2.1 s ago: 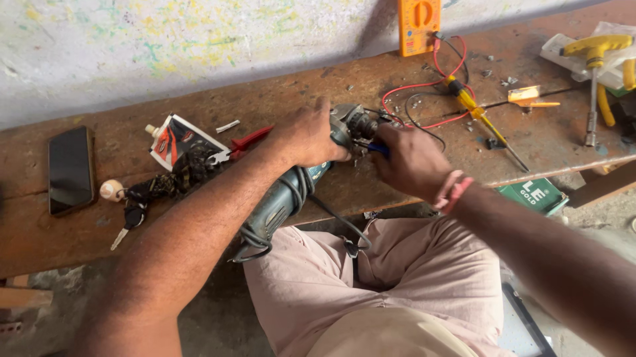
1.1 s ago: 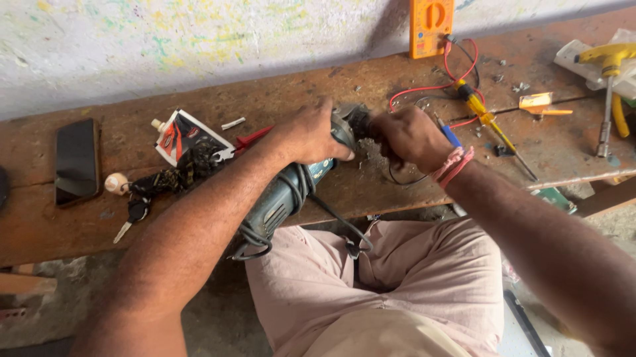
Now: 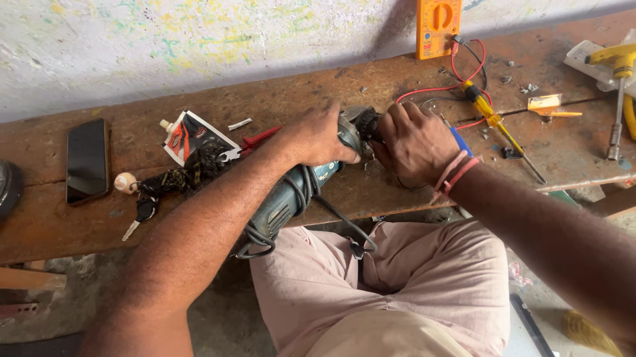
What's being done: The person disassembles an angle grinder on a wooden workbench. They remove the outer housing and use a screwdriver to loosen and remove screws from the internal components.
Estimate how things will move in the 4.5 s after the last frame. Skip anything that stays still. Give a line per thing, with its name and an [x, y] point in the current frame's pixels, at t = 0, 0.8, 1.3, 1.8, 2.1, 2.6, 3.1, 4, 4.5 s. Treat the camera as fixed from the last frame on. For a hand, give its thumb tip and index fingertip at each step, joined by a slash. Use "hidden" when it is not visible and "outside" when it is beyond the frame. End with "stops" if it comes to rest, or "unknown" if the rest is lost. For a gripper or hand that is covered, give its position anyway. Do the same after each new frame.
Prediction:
blue-handled screwdriver: [456, 136] [456, 136] [451, 133] [400, 162] [384, 155] [383, 154] [384, 151] [377, 148] [386, 145]
right hand: [371, 147]/[386, 128] [376, 116]/[390, 143] [448, 142]/[458, 131] [408, 167]/[403, 152] [392, 169]/[388, 151] [390, 168]/[386, 149] [385, 156]/[390, 142] [375, 159]/[391, 155] [372, 149]/[383, 152]

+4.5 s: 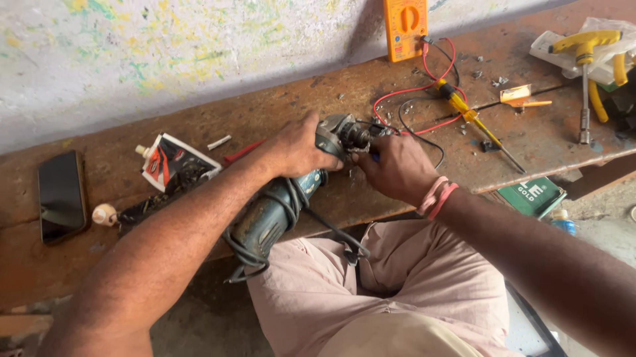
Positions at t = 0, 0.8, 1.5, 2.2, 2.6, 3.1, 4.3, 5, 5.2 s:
blue-handled screwdriver: [372, 154] [364, 154] [367, 155] [372, 152] [394, 129] [384, 134] [368, 128] [377, 123] [370, 126]
right hand: [358, 158]/[370, 160] [357, 161]/[378, 160] [358, 155]/[371, 162] [357, 156]/[381, 169] [389, 133]/[394, 122] [378, 137]/[382, 127] [368, 130]/[380, 134] [372, 128]/[386, 124] [377, 128]/[383, 121]

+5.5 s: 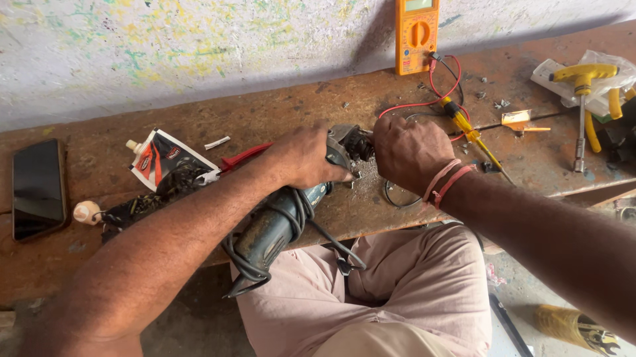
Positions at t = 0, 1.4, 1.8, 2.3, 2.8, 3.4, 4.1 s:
teal angle grinder with cord: [285, 211] [286, 204] [275, 183] [281, 175] stops
blue-handled screwdriver: [374, 135] hidden [436, 159] [432, 165] stops
left hand: [349, 181]/[320, 125] [343, 173]/[315, 129] [312, 140]/[295, 119] [347, 181]/[342, 173] [351, 183]/[352, 180] [296, 109]/[295, 104] [296, 117]/[292, 110]
right hand: [382, 141]/[393, 134] [397, 130]/[410, 137] [426, 159]/[436, 158] [419, 162]/[434, 163] [416, 165]/[434, 164] [415, 168]/[428, 161] [416, 169]/[429, 160]

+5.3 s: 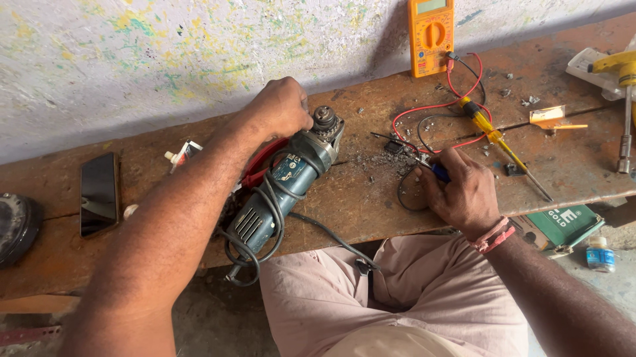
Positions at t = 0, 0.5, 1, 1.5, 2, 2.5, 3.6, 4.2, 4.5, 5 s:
teal angle grinder with cord: [284, 181] [284, 181] [284, 181] [284, 181] [284, 194] [289, 197] [294, 196] [292, 196] stops
blue-handled screwdriver: [437, 171] [437, 169] [439, 170] [438, 170] [448, 169] [414, 172] [347, 146] [339, 143] [324, 137] [329, 134]
left hand: [307, 125]/[301, 119] [306, 123]/[307, 119] [302, 123]/[305, 117] [305, 125]/[303, 119] [327, 171]/[291, 133] [341, 185]/[307, 124] [340, 187]/[309, 143] [339, 187]/[308, 146] stops
right hand: [420, 173]/[438, 168] [419, 173]/[438, 167] [419, 171]/[438, 167] [421, 173]/[437, 167] [447, 173]/[446, 163] [406, 176]/[409, 156] [352, 154]/[349, 142] [351, 147]/[344, 134] [339, 143]/[332, 127] [347, 139]/[354, 124]

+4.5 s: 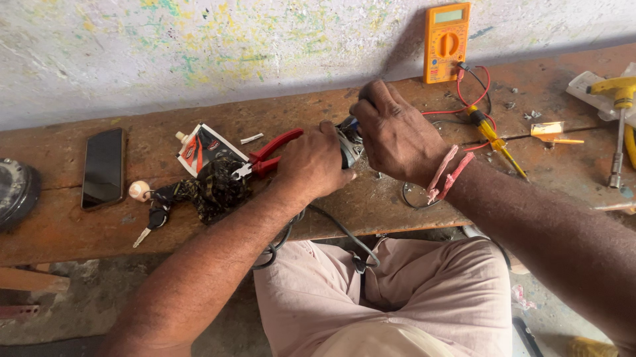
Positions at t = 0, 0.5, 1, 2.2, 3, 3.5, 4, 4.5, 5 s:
right hand: [362, 131]/[358, 115] [366, 130]/[374, 117] [354, 121]/[375, 109] [357, 129]/[362, 118] [357, 117]/[384, 119] [351, 118]/[381, 119] [358, 119]/[387, 118] [365, 125]/[369, 110] [358, 130]/[360, 115]

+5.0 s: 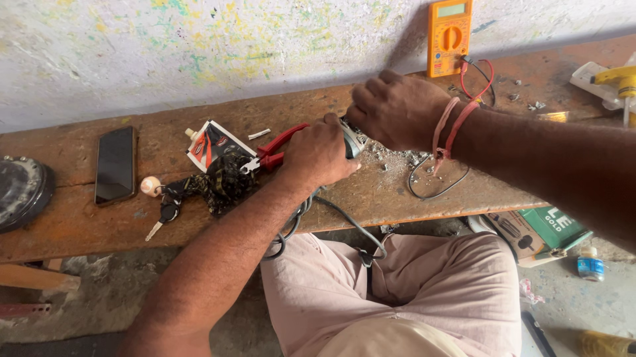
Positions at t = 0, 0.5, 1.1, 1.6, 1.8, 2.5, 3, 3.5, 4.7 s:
teal angle grinder with cord: [312, 172] [311, 171] [313, 172] [313, 172] [313, 171] [310, 174] [315, 171] [316, 172] [312, 191]
left hand: [357, 167]/[329, 129] [355, 166]/[327, 129] [356, 165]/[328, 129] [356, 165]/[328, 128] [356, 167]/[326, 128] [356, 168]/[328, 128] [356, 166]/[328, 129] [359, 167]/[330, 125] [366, 174]/[343, 135]
right hand: [362, 124]/[364, 110] [362, 119]/[363, 106] [355, 121]/[361, 108] [366, 123]/[368, 109] [360, 117]/[383, 117] [362, 111]/[388, 122] [367, 127]/[358, 115] [365, 120]/[384, 130] [379, 155]/[375, 139]

